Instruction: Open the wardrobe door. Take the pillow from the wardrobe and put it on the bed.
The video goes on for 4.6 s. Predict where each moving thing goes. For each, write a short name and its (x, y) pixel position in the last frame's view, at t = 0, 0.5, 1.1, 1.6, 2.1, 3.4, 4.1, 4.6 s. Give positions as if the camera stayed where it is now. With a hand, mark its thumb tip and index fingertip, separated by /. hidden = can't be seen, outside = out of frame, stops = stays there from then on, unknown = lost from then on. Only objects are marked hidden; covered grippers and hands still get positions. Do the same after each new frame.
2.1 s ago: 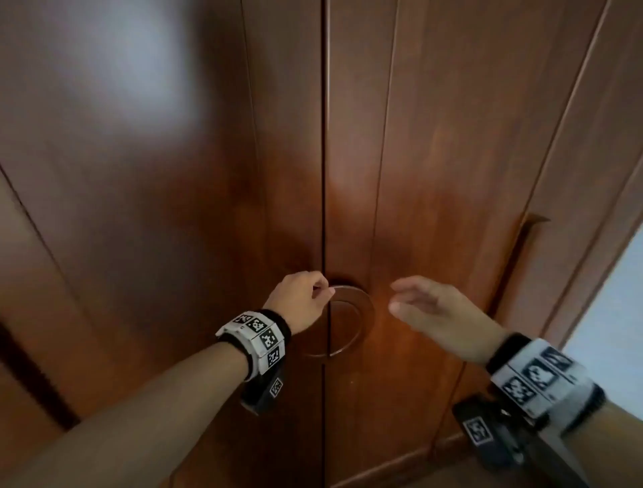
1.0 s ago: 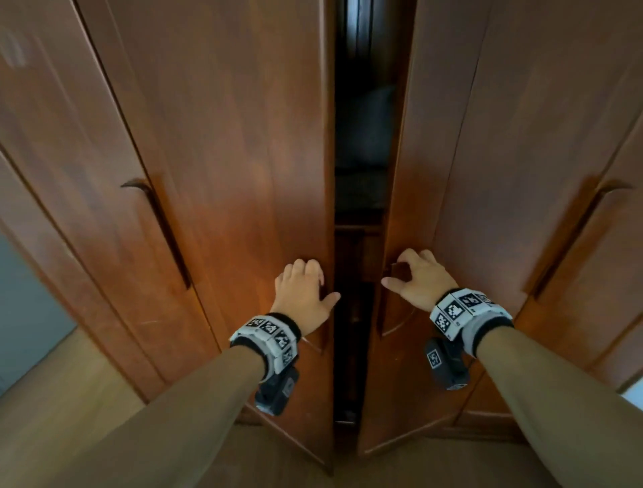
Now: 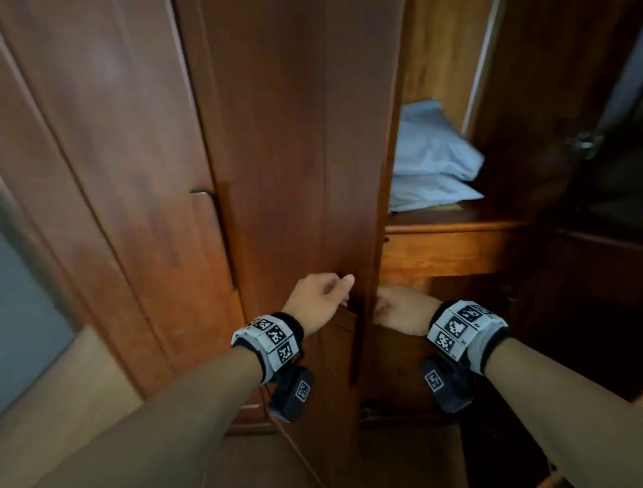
left wooden wardrobe door: (299, 216) (180, 257) (181, 274) (188, 177) hidden hidden hidden hidden
grey pillow: (427, 144) (427, 144) (427, 144) (427, 144) (427, 144) (391, 126) (483, 251) (572, 387)
left hand: (351, 275)/(347, 304) (153, 315)/(178, 316) (153, 336)/(144, 370) (332, 213)/(326, 219) (359, 158)/(346, 150) (368, 152)/(361, 151) (431, 247)/(434, 237) (500, 358)/(499, 346)
right hand: (380, 320)/(363, 310) (194, 361)/(205, 354) (219, 368)/(202, 344) (376, 232)/(370, 217) (401, 157)/(415, 143) (427, 155)/(432, 151) (523, 294)/(529, 296) outside

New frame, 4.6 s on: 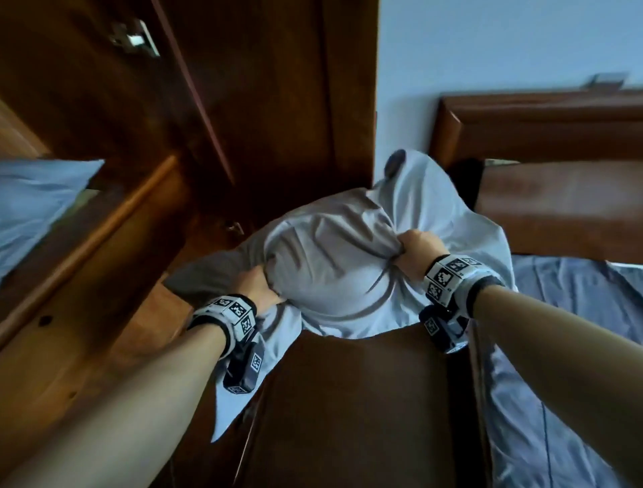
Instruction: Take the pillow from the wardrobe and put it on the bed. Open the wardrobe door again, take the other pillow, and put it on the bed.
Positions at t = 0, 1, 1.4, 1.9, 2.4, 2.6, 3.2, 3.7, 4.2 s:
grey pillow: (337, 262) outside outside outside outside outside outside stops
left hand: (291, 296)/(278, 286) (615, 270)/(597, 259) outside outside outside outside (624, 312)/(642, 303) (566, 306)/(565, 301) (562, 267)/(549, 267)
right hand: (400, 259)/(396, 259) outside outside outside outside outside outside outside (625, 262)/(627, 272)

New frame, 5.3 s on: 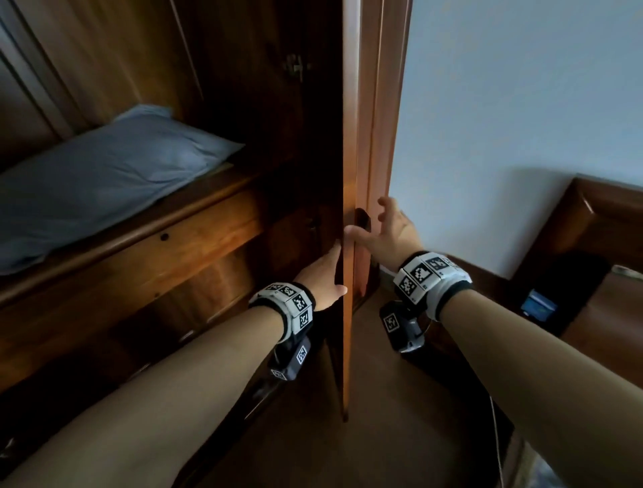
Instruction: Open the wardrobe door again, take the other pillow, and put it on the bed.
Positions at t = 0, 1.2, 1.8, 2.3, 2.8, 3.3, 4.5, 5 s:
right wooden wardrobe door: (348, 201) (384, 172) (384, 172) (384, 172) (384, 172) (384, 172) hidden hidden
grey pillow: (106, 181) (106, 181) (90, 169) (104, 174) (141, 170) (315, 322) outside outside
left hand: (346, 289)/(342, 236) (205, 207)/(197, 195) (81, 215)/(43, 183) (80, 202)/(73, 196) (107, 196)/(107, 194) (269, 310)/(270, 306) outside outside
right hand: (346, 228)/(376, 204) (259, 191)/(275, 190) (148, 161)/(172, 130) (146, 168)/(172, 164) (194, 170)/(218, 167) (364, 313)/(378, 312) outside outside

